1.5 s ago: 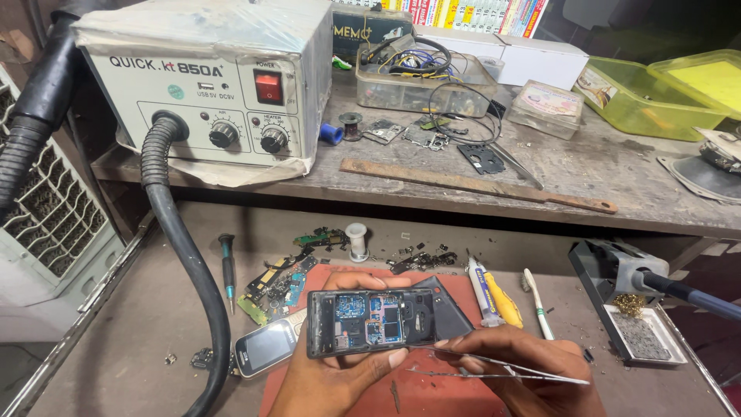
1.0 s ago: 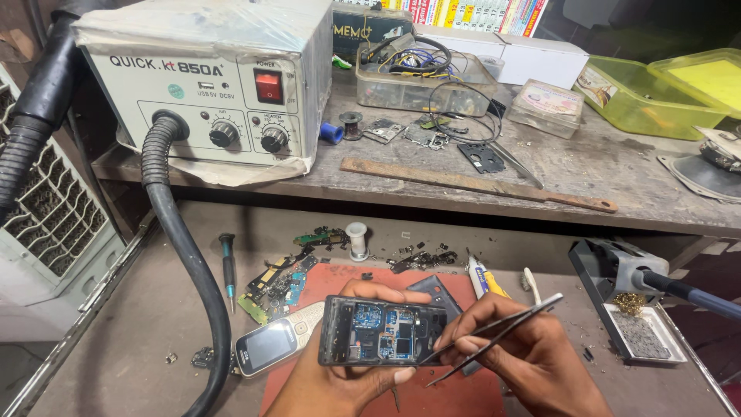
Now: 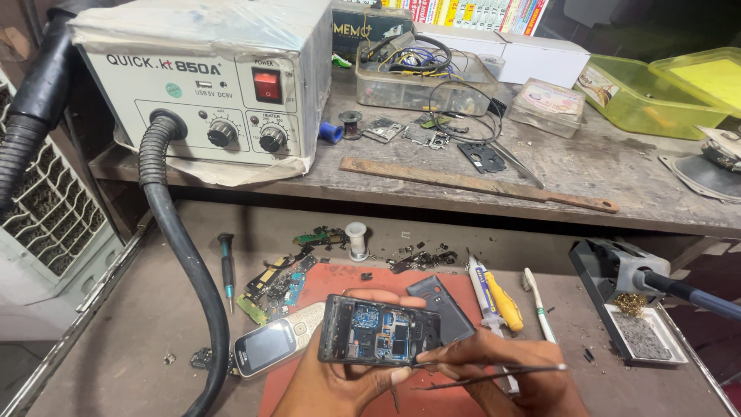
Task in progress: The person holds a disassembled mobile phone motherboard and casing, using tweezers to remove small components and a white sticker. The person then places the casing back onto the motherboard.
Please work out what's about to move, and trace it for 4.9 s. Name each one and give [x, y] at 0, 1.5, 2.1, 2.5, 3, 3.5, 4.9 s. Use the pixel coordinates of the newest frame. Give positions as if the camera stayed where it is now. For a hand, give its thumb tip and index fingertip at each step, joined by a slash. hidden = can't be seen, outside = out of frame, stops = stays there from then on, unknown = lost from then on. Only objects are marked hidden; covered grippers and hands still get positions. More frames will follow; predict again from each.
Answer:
phone body with blue motherboard: [380, 334] [374, 307] [373, 313] [386, 327] [396, 324] [390, 336] [387, 360]
black phone casing frame: [382, 334] [377, 308] [376, 315] [390, 326] [401, 324] [398, 329] [495, 294]
metal tweezers: [492, 372] [414, 371] [544, 353] [494, 338] [514, 329] [515, 330] [569, 330]
left hand: [408, 373]/[393, 303] [398, 343]/[380, 287] [395, 348]/[375, 293] [414, 366]/[397, 301] [389, 362]/[375, 294] [383, 374]/[381, 297] [374, 398]/[367, 287]
right hand: [459, 368]/[450, 362] [424, 362]/[436, 362] [503, 323]/[479, 307] [438, 368]/[447, 295] [451, 358]/[461, 290] [451, 349]/[459, 297] [516, 316]/[557, 270]

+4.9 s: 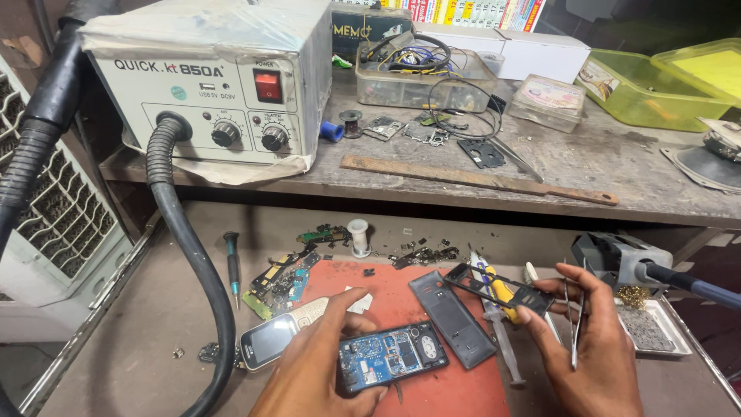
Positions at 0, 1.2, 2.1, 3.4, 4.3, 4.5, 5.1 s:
metal tweezers: [574, 327] [555, 329] [488, 359] [486, 365] [496, 356] [493, 354] [485, 359]
white sticker: [360, 302] [350, 306] [389, 327] [414, 341] [417, 333] [419, 331] [409, 337]
left hand: [379, 395]/[371, 286] [348, 326]/[354, 269] [381, 314]/[395, 303] [413, 324]/[419, 273] [413, 349]/[412, 306] [414, 369]/[414, 311] [404, 374]/[395, 290]
right hand: [521, 313]/[561, 266] [505, 331]/[546, 276] [447, 359]/[457, 301] [441, 341]/[450, 314] [447, 336]/[456, 312] [448, 336]/[455, 310] [437, 344]/[444, 314]

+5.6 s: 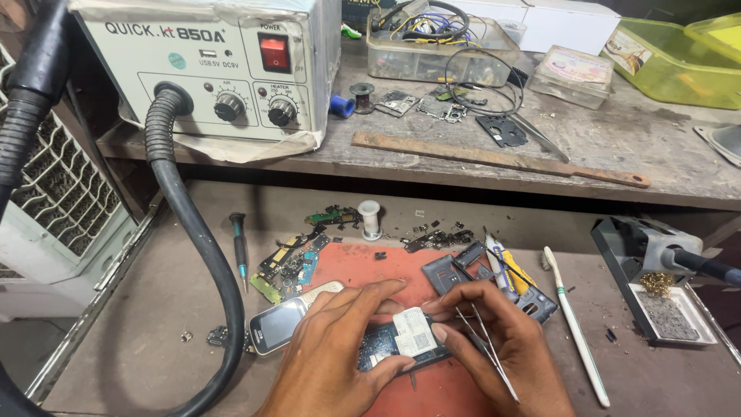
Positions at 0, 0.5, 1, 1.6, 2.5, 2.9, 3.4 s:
metal tweezers: [489, 351] [490, 357] [487, 365] [481, 372] stops
white sticker: [413, 331] [408, 343] [402, 347] [407, 351] stops
left hand: [403, 371]/[400, 281] [397, 382]/[393, 313] [386, 389]/[388, 356] [394, 391]/[401, 362] [396, 391]/[401, 360] [389, 397]/[408, 364] [395, 404]/[414, 359]
right hand: [438, 335]/[442, 311] [442, 339]/[445, 313] [439, 343]/[440, 318] [437, 352]/[435, 327] stops

